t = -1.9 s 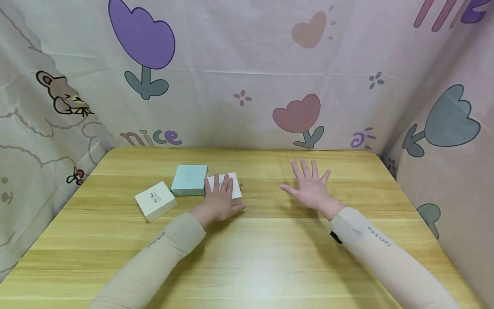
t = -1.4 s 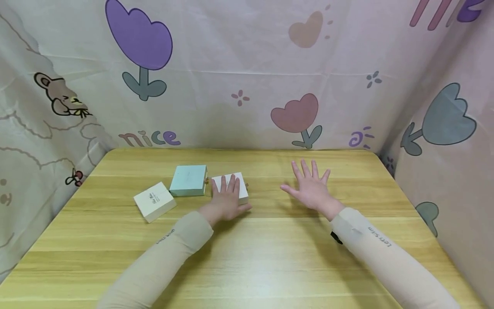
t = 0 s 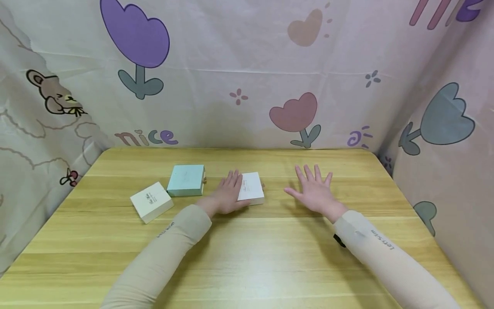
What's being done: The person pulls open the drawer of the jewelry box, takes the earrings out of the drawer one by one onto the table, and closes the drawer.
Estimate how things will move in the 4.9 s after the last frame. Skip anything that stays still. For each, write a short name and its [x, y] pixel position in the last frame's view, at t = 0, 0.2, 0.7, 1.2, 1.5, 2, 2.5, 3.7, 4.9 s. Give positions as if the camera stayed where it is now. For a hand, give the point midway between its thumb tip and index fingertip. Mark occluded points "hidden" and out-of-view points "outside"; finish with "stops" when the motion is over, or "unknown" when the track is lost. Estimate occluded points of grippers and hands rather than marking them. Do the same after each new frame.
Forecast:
white jewelry box: [248, 187] [250, 188] [260, 190] stops
left hand: [242, 188] [243, 190] [253, 191] [251, 190] unknown
right hand: [287, 178] [286, 179] [284, 181] [283, 184] [274, 188] [272, 188] [276, 191] [281, 190] [292, 191]

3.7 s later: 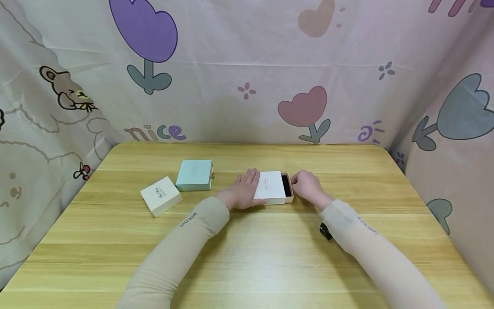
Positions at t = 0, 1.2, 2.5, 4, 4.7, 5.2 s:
pearl earring: hidden [288, 183] [292, 179] [318, 175] stops
right hand: [289, 186] [301, 187] [291, 176] [317, 166] [288, 191] [287, 192]

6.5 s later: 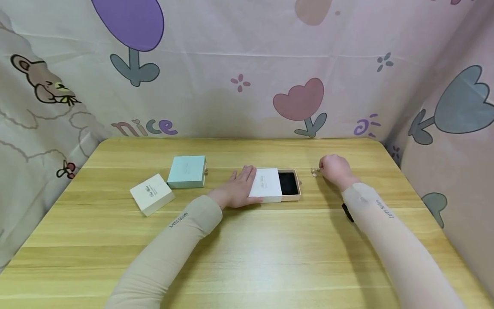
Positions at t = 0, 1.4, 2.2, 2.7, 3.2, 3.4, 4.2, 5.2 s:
white jewelry box: [266, 185] [266, 185] hidden hidden [269, 187] [269, 186] [275, 165] [274, 161]
right hand: [320, 169] [291, 184] [292, 185] [287, 185] [279, 185] [274, 187] [280, 168] [283, 160]

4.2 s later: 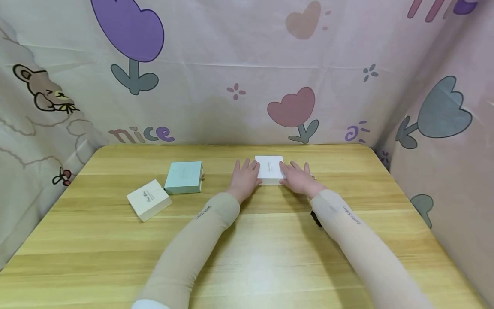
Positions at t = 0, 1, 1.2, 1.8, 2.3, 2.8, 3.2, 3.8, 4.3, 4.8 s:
light blue jewelry box: [184, 176] [184, 176] [184, 178] [206, 180] [214, 181] [223, 185] [234, 188] [240, 190] hidden hidden
left hand: [256, 173] [203, 162] [195, 166] [212, 170] [202, 180] [213, 184] [228, 188] [231, 191] unknown
right hand: [275, 172] [277, 164] [281, 166] [286, 168] [289, 170] [284, 172] [285, 172] [287, 173] [279, 179] [274, 180]

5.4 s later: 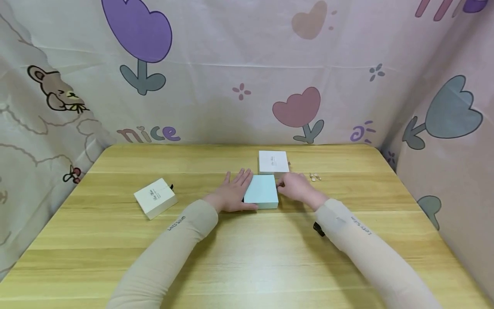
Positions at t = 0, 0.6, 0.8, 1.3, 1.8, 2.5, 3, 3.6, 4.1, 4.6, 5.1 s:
small stud earring: hidden hidden hidden hidden [282, 186] [282, 186] [283, 186] [295, 171] [303, 175] stops
right hand: [273, 190] [277, 192] [278, 192] [285, 192] [295, 191] [283, 182] [280, 191] [290, 173] [300, 175] [300, 174] [288, 184]

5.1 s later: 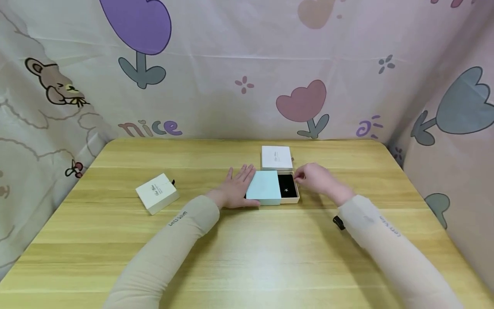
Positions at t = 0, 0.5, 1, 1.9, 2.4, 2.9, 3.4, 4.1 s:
small stud earring: [286, 190] [286, 190] [286, 189] [313, 167] [313, 174] [312, 173] hidden hidden
right hand: [292, 181] [285, 193] [286, 192] [310, 170] [312, 173] [310, 171] [295, 183] [289, 188]

